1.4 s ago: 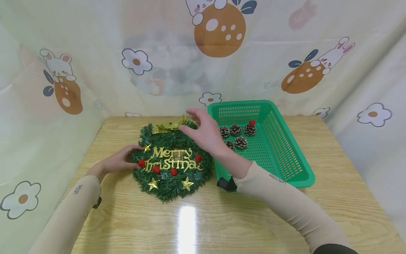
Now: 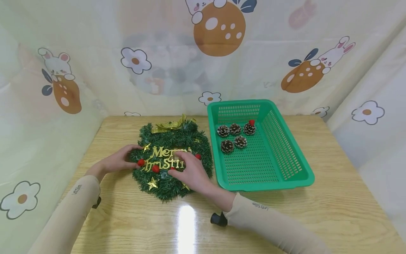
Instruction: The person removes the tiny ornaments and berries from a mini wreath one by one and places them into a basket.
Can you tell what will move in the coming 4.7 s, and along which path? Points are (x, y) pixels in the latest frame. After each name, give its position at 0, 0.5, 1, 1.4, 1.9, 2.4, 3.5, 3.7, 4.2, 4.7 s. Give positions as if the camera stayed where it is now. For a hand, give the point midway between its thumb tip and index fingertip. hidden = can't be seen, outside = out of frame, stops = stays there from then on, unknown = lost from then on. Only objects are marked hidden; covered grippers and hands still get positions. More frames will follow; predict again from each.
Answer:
small red berry: (173, 169) (173, 169) (173, 171) (173, 171) (174, 171) (171, 166) (189, 121) (199, 113) (219, 107) (231, 113)
right hand: (179, 160) (181, 166) (179, 167) (179, 169) (180, 171) (177, 165) (195, 121) (204, 114) (225, 108) (237, 114)

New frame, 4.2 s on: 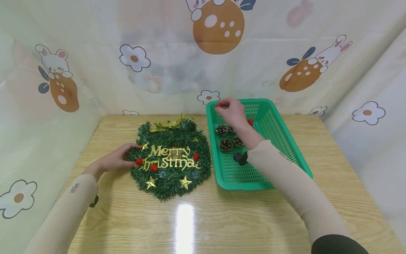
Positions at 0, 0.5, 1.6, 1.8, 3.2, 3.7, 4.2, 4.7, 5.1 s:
small red berry: (218, 106) (230, 112) (237, 117) (236, 118) (226, 126) stops
right hand: (224, 107) (235, 113) (239, 121) (240, 120) (234, 108) (210, 103) (183, 111) (166, 126) (163, 140)

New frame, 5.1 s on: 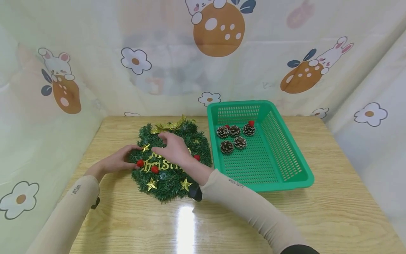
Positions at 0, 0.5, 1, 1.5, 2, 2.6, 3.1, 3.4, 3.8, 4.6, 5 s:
small red berry: (155, 169) (155, 169) (155, 169) (155, 169) (154, 168) (155, 150) (165, 128) (176, 118) (201, 111) (218, 111) (224, 116)
right hand: (164, 141) (165, 155) (165, 159) (162, 164) (162, 167) (163, 150) (172, 128) (184, 119) (207, 112) (224, 112) (229, 116)

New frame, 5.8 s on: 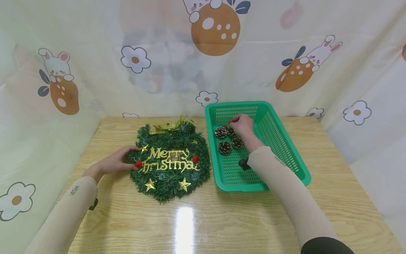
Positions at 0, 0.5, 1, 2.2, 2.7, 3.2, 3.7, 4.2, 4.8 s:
small red berry: (231, 122) (233, 122) (236, 120) hidden (240, 126) stops
right hand: (237, 122) (239, 123) (240, 121) (222, 102) (199, 103) (186, 110) (172, 122) (161, 136) (156, 147)

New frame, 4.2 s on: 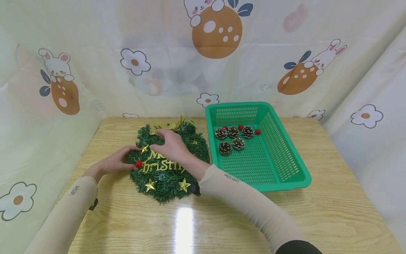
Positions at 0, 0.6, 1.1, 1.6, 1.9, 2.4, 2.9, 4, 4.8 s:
small red berry: (138, 164) (138, 164) (138, 164) (138, 164) (138, 164) (138, 164) (138, 164) (144, 143) (173, 111)
right hand: (162, 138) (156, 149) (154, 154) (148, 158) (148, 159) (146, 160) (146, 161) (152, 142) (180, 111)

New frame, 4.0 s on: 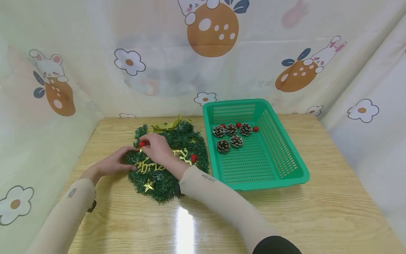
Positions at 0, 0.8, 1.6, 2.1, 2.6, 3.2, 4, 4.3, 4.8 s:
small red berry: (142, 144) (170, 111) (221, 104) (236, 109) (242, 112) (247, 115) (248, 118) (246, 120) hidden
right hand: (150, 142) (177, 111) (228, 104) (243, 109) (248, 111) (254, 114) (254, 118) (253, 119) (252, 116)

